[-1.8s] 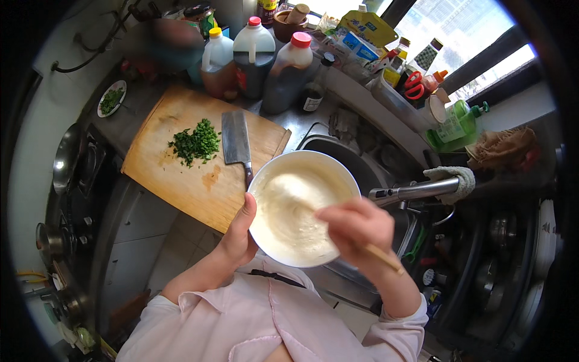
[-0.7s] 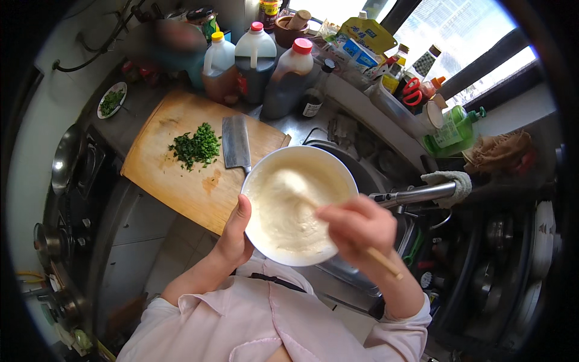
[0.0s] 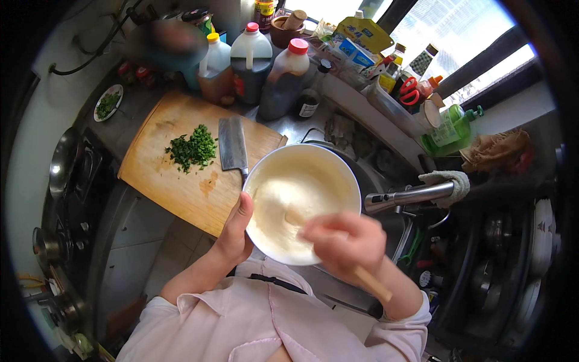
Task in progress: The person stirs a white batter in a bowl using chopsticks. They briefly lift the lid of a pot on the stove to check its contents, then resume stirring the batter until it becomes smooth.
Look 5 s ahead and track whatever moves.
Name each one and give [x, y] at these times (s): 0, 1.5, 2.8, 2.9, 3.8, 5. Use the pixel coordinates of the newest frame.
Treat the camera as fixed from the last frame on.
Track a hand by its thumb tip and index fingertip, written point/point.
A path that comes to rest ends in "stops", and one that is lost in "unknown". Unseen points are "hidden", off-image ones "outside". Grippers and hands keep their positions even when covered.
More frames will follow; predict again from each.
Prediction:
white bowl of batter: [301, 205] [292, 204] [282, 198] [281, 198] [283, 204] [287, 203]
pair of wooden chopsticks: [340, 256] [317, 271] [350, 244] [347, 269] [348, 266] [318, 265]
right hand: [314, 246]/[303, 234] [298, 264]/[287, 253] [333, 230]/[326, 221] [329, 260]/[321, 252] [330, 257]/[319, 253] [298, 259]/[287, 254]

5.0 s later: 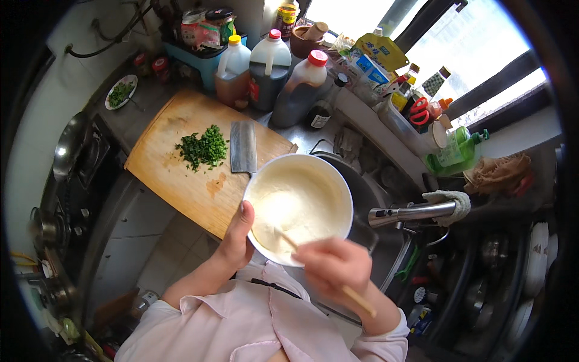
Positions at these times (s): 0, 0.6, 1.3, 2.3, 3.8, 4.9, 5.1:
white bowl of batter: [298, 210] [291, 208] [293, 217] [291, 223] [294, 220] [306, 219] [293, 214]
pair of wooden chopsticks: [325, 272] [363, 256] [359, 252] [335, 269] [352, 290] [342, 260] [367, 270]
left hand: [245, 199]/[271, 190] [240, 200]/[265, 186] [246, 209]/[262, 196] [248, 217]/[260, 205] [246, 205]/[272, 200] [252, 197]/[282, 194] [243, 198]/[274, 191]
right hand: [306, 265]/[297, 260] [352, 243]/[347, 236] [358, 239]/[354, 232] [322, 261]/[321, 253] [328, 278]/[321, 270] [324, 246]/[316, 241] [348, 257]/[340, 248]

